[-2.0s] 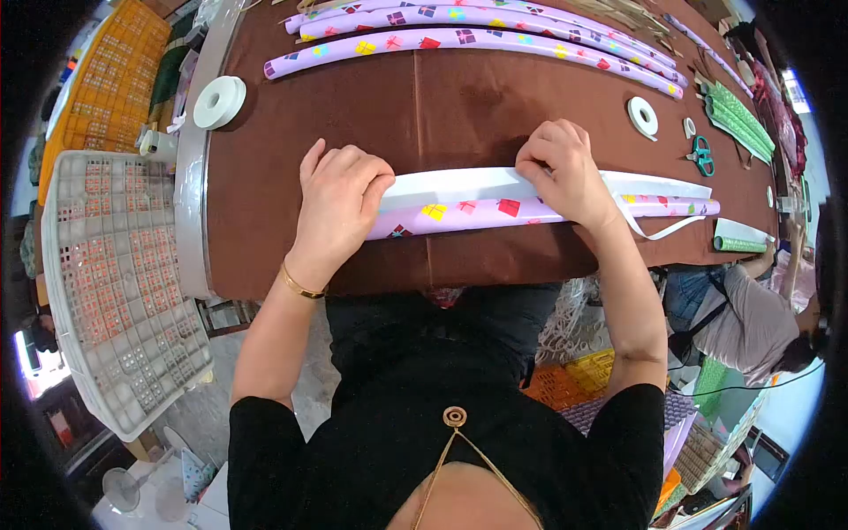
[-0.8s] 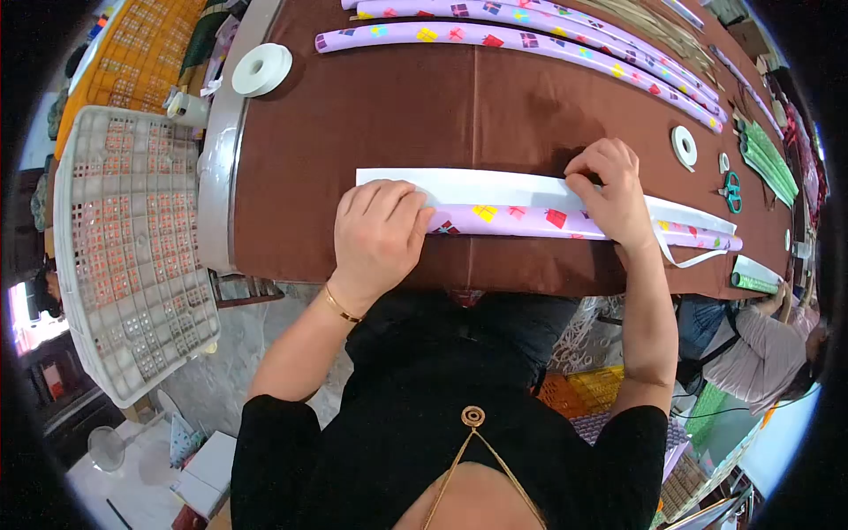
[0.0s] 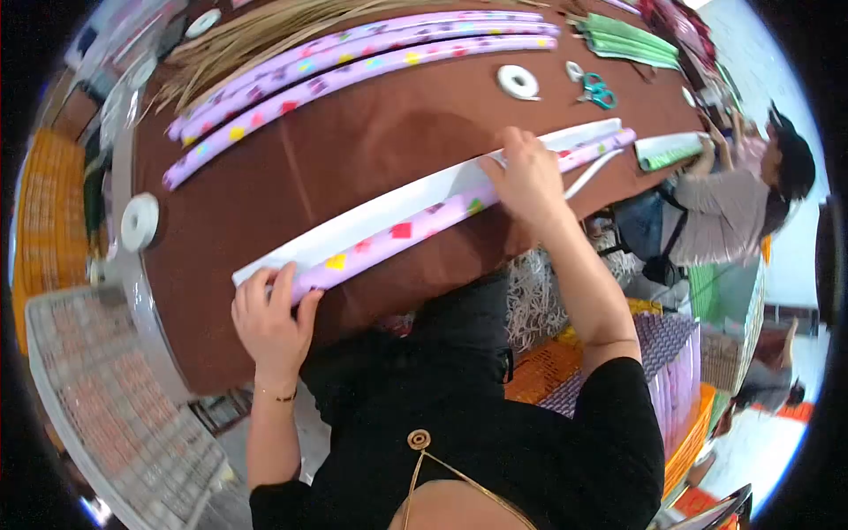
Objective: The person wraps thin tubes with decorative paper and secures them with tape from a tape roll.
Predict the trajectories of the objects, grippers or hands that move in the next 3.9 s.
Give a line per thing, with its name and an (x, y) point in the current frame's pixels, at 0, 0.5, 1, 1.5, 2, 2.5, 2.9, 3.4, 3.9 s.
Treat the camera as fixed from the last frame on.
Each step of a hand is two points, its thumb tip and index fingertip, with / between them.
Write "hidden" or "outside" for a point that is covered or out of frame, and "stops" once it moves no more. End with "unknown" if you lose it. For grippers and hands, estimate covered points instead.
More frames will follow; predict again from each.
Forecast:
purple gift-print wrapping paper roll: (421, 220) (454, 210) (450, 209) (393, 240) (381, 244) (377, 246) (379, 245) (381, 246) (391, 241)
white tape backing strip: (580, 180) (649, 176) hidden hidden hidden hidden hidden hidden hidden
long thin brown paper strip: hidden hidden hidden hidden hidden (254, 63) (301, 54) (371, 126) (376, 115)
left hand: (315, 292)/(291, 268) (302, 300)/(277, 279) (299, 300)/(275, 279) (301, 305)/(266, 292) (300, 307)/(266, 297) stops
right hand: (485, 158)/(504, 144) (688, 128)/(688, 127) (748, 226)/(746, 230) (519, 56)/(523, 49) (250, 55)/(248, 52) (245, 61)/(250, 55) (294, 61)/(294, 56) (357, 88)/(361, 81) (292, 138)/(313, 129)

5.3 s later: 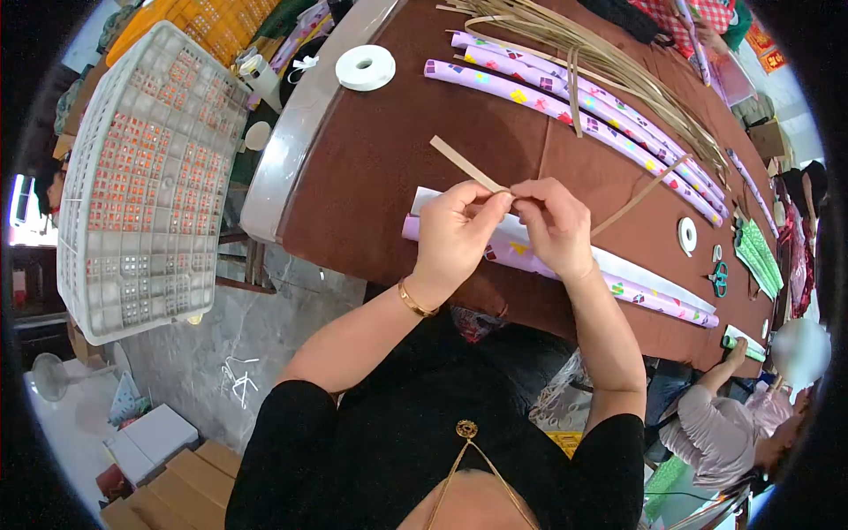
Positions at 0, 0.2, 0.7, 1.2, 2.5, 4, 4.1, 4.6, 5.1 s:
long thin brown paper strip: (596, 231) (594, 229) (604, 218) (563, 279) (483, 208) (478, 213) stops
left hand: (504, 199)/(503, 197) (483, 203)/(484, 193) (452, 211)/(450, 205) (452, 207)/(450, 204) (418, 192)/(414, 191) (409, 196)/(406, 194) stops
right hand: (520, 199)/(517, 187) (525, 196)/(520, 196) (524, 218)/(515, 204) (695, 367)/(696, 363) (498, 212)/(499, 215) (500, 214)/(501, 209) (498, 213)/(500, 210) (493, 211)/(496, 211) (491, 210)/(496, 210)

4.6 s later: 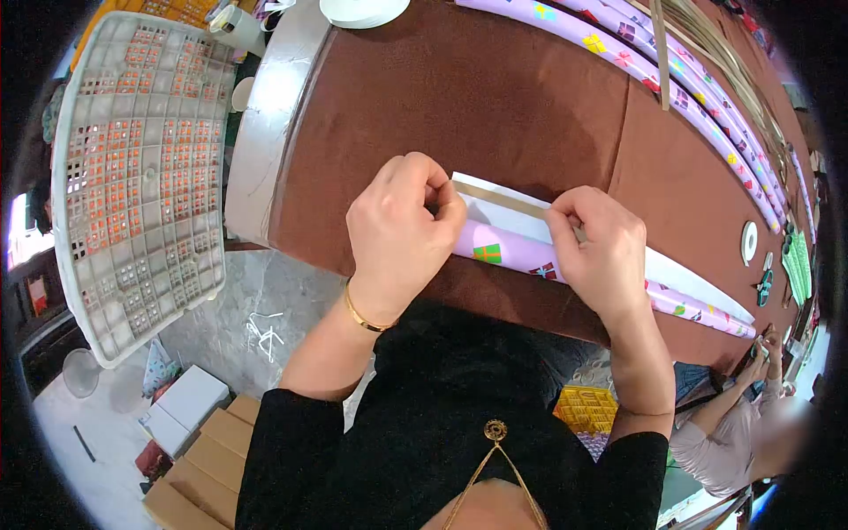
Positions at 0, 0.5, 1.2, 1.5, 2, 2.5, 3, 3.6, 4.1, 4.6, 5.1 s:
purple gift-print wrapping paper roll: (563, 265) (563, 265) (563, 265) (588, 275) (622, 284) (657, 286) (658, 286) (658, 286) (629, 292) (610, 298) (634, 305)
long thin brown paper strip: (537, 212) (535, 210) (534, 211) (537, 210) (608, 244) (635, 256) (638, 254) (638, 253) (612, 254) (590, 250) (621, 263)
left hand: (446, 192)/(436, 191) (443, 185)/(436, 185) (438, 197)/(446, 171) (534, 267)/(540, 228) (535, 265)/(541, 227) (536, 266)/(538, 229) (530, 265)/(536, 228) (531, 266)/(536, 227) (483, 260)/(488, 225) (542, 293)/(529, 232) (616, 325)/(617, 271)
right hand: (557, 212)/(562, 213) (555, 209)/(562, 210) (551, 208)/(564, 214) (551, 208)/(564, 211) (631, 247)/(631, 236) (698, 291)/(700, 293) (689, 278)/(694, 280) (688, 276)/(695, 279) (679, 282)/(685, 286) (667, 281)/(672, 285) (666, 282)/(672, 283)

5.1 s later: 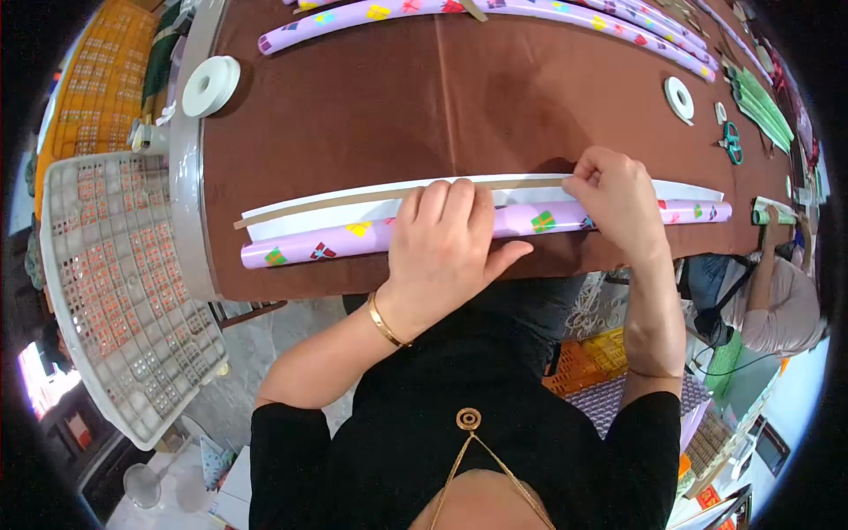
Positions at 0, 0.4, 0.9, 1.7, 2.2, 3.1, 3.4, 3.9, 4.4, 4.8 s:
purple gift-print wrapping paper roll: (501, 216) (519, 217) (569, 209) (588, 221) (588, 221) (609, 217) (611, 217) (614, 217) (607, 219) (602, 226)
long thin brown paper strip: (501, 184) (496, 186) (561, 183) (575, 195) (575, 196) (600, 198) (599, 199) (593, 200) (610, 198) (606, 201)
left hand: (520, 249)/(485, 194) (578, 246)/(559, 198) (576, 239)/(569, 184) (574, 245)/(577, 193) (576, 243)/(576, 192) (567, 243)/(577, 191) (571, 242)/(576, 193) (574, 243)/(578, 193) (581, 241)/(582, 196) (579, 244)/(582, 200)
right hand: (577, 180)/(587, 178) (579, 179)/(589, 177) (687, 200)/(690, 205) (694, 208)/(699, 211) (691, 206)/(697, 209) (707, 210)/(710, 208) (713, 216)/(712, 209) (714, 219)/(719, 217) (742, 217)/(738, 212) (733, 226)/(729, 216)

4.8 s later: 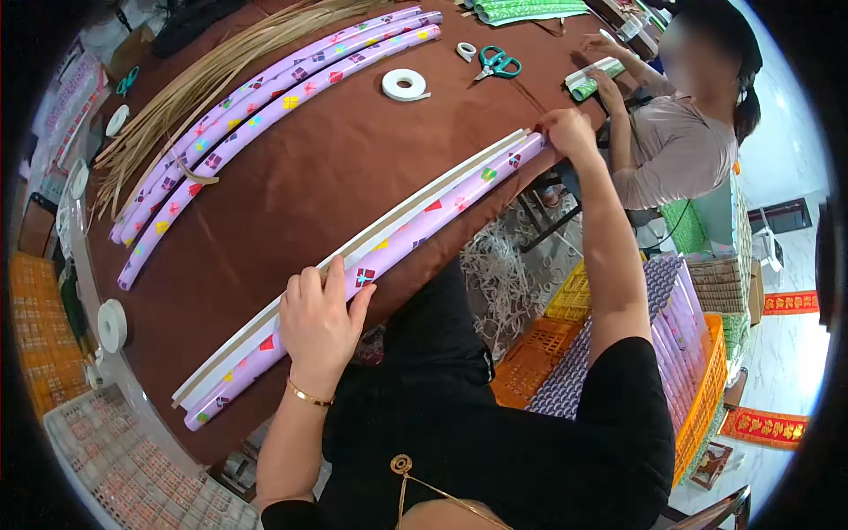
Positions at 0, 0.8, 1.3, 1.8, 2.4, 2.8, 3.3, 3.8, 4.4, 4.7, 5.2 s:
purple gift-print wrapping paper roll: (371, 262) (306, 318) (282, 321) (277, 314) (347, 250) (326, 265) (244, 256) (281, 248) (252, 217) (244, 202) (290, 240)
long thin brown paper strip: (360, 241) (287, 295) (275, 291) (275, 287) hidden hidden hidden hidden hidden hidden hidden
left hand: (366, 289)/(337, 259) (301, 342)/(280, 333) (271, 343)/(262, 340) (257, 339)/(252, 338) (265, 343)/(245, 335) (266, 331)/(246, 326) (242, 308)/(242, 296) (276, 310)/(267, 300) (236, 299)/(216, 299) (220, 321)/(203, 318) (253, 359)/(238, 348)
right hand: (550, 126)/(541, 122) (416, 244)/(389, 227) (409, 229)/(395, 223) (406, 224)/(391, 215) (361, 251)/(367, 228) (362, 268)/(366, 233) (325, 202)/(316, 174) (264, 253)/(256, 236) (294, 232)/(294, 231) (385, 108)/(368, 118) (423, 59)/(411, 75)

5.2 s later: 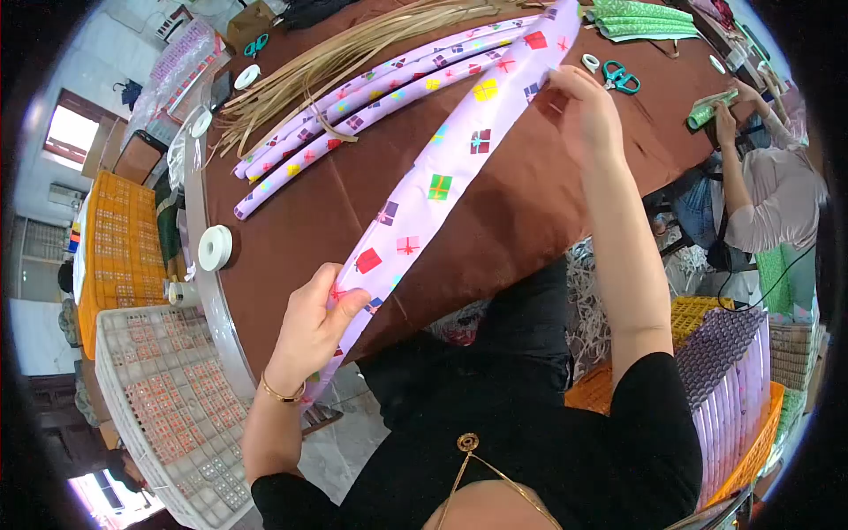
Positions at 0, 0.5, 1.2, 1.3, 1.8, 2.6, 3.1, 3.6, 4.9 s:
purple gift-print wrapping paper roll: (431, 192) (439, 207) (427, 199) (413, 217) (341, 255) (344, 255) (343, 259) (349, 250) (340, 259)
left hand: (367, 291)/(353, 280) (368, 300)/(358, 289) (366, 300)/(359, 294) (363, 295)/(357, 286) (333, 180)/(342, 192) (346, 160)/(356, 177) (350, 161)/(362, 176) (350, 166)/(355, 181) (348, 146)/(359, 158)
right hand: (557, 63)/(547, 75) (550, 87)/(543, 91) (541, 70)/(529, 73) (541, 78)/(530, 78) (367, 286)/(364, 285) (340, 309)/(341, 310) (345, 314)/(342, 315) (364, 310)/(361, 310) (345, 388)/(337, 381)

